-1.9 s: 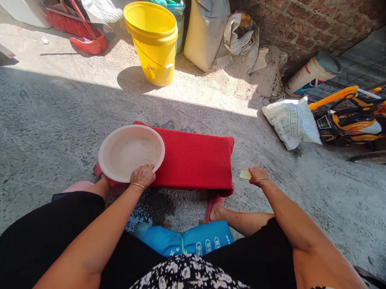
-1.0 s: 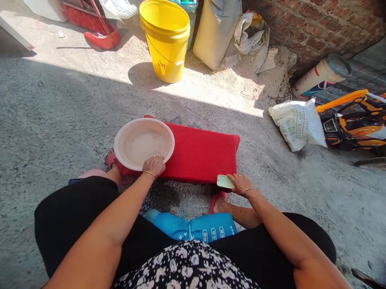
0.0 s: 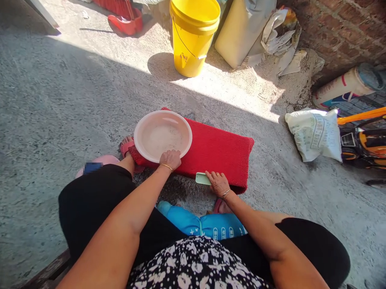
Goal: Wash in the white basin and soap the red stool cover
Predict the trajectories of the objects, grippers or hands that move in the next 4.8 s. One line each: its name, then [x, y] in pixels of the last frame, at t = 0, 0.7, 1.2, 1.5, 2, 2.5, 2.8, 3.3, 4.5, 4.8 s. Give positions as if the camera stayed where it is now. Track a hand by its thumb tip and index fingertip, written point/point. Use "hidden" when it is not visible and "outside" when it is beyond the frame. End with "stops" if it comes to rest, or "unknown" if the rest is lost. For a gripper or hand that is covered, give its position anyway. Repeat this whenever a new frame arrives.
light green scrub brush: [204, 179] [201, 169] [242, 178] [238, 173] [235, 179] [220, 180] [251, 188] [197, 158] [195, 154] [192, 154]
right hand: [211, 185]/[205, 172] [205, 177]/[203, 163] [248, 184]/[245, 173] [241, 180]/[241, 170] [241, 187]/[240, 176] [227, 188]/[225, 176] [259, 193]/[256, 188] [201, 166]/[201, 154] [197, 160]/[197, 147] [193, 160]/[189, 148]

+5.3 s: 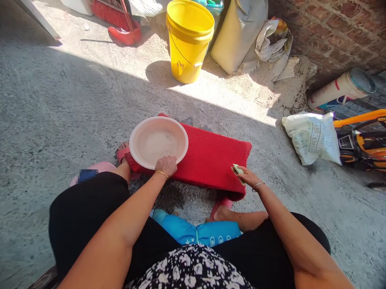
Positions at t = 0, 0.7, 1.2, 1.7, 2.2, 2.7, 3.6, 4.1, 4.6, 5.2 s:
light green scrub brush: [239, 173] [237, 176] [232, 180] [221, 180] [217, 170] [223, 164] [203, 149] [202, 148] [228, 150] [224, 144]
left hand: [174, 163]/[174, 162] [179, 165]/[177, 157] [226, 181]/[220, 171] [215, 175]/[210, 176] [205, 171]/[215, 176] [176, 156]/[176, 148] [165, 163]/[167, 142] stops
right hand: [237, 175]/[234, 169] [238, 171]/[228, 170] [233, 174]/[221, 175] [229, 169]/[219, 172] [216, 182]/[211, 171] [219, 163]/[218, 162] [203, 157]/[204, 146] [206, 153]/[201, 143] [231, 156]/[229, 146] [227, 151]/[223, 143]

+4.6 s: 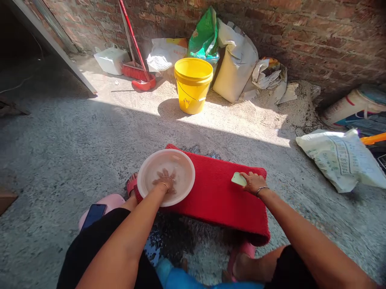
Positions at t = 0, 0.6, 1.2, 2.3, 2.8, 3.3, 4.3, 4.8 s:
light green scrub brush: [239, 180] [234, 172] [216, 159] [202, 161] [269, 181] [209, 166] [221, 175] [247, 183]
right hand: [244, 186]/[241, 174] [239, 180]/[233, 170] [217, 165]/[216, 157] [205, 167]/[202, 160] [273, 187]/[270, 181] [214, 172]/[210, 165] [224, 183]/[221, 174] [254, 192]/[248, 184]

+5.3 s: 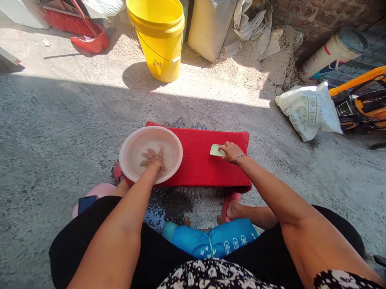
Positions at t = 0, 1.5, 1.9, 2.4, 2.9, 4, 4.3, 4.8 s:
light green scrub brush: [218, 150] [237, 161] [231, 161] [215, 165] [229, 172] [205, 187] [207, 185] [267, 182]
left hand: [168, 168]/[161, 148] [168, 168]/[161, 148] [166, 167]/[164, 161] [175, 177]/[174, 165] [170, 174]/[173, 168] stops
right hand: [223, 157]/[219, 151] [243, 169]/[238, 160] [234, 169]/[233, 161] [220, 171]/[216, 165] [234, 180]/[231, 172] [211, 195]/[207, 187] [214, 193]/[208, 185] [270, 193]/[269, 181]

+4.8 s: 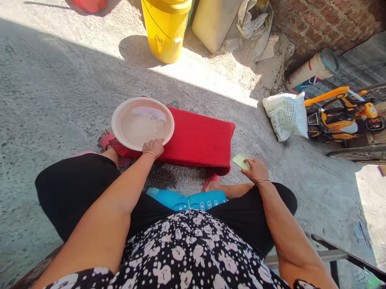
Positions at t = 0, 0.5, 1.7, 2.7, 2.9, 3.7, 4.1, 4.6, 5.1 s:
light green scrub brush: [242, 162] [232, 159] [209, 157] [226, 164] [214, 159] [231, 163] [168, 157] [234, 158] [164, 155]
right hand: [243, 170]/[244, 162] [231, 167]/[232, 159] [213, 164]/[211, 156] [230, 169]/[228, 164] [216, 165]/[216, 160] [230, 166]/[231, 162] [175, 163]/[172, 156] [232, 162]/[234, 158] [170, 160]/[166, 153]

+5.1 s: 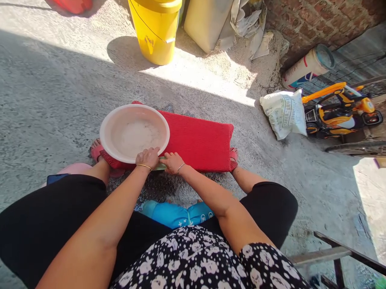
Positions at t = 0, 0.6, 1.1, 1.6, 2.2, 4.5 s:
light green scrub brush: [160, 165] [233, 160] [175, 152] [232, 156] [188, 149] [219, 135]
right hand: [167, 169]/[162, 162] [234, 166]/[234, 161] [182, 159]/[178, 152] [233, 162]/[233, 157] [193, 155]/[190, 148] [219, 133]/[220, 136]

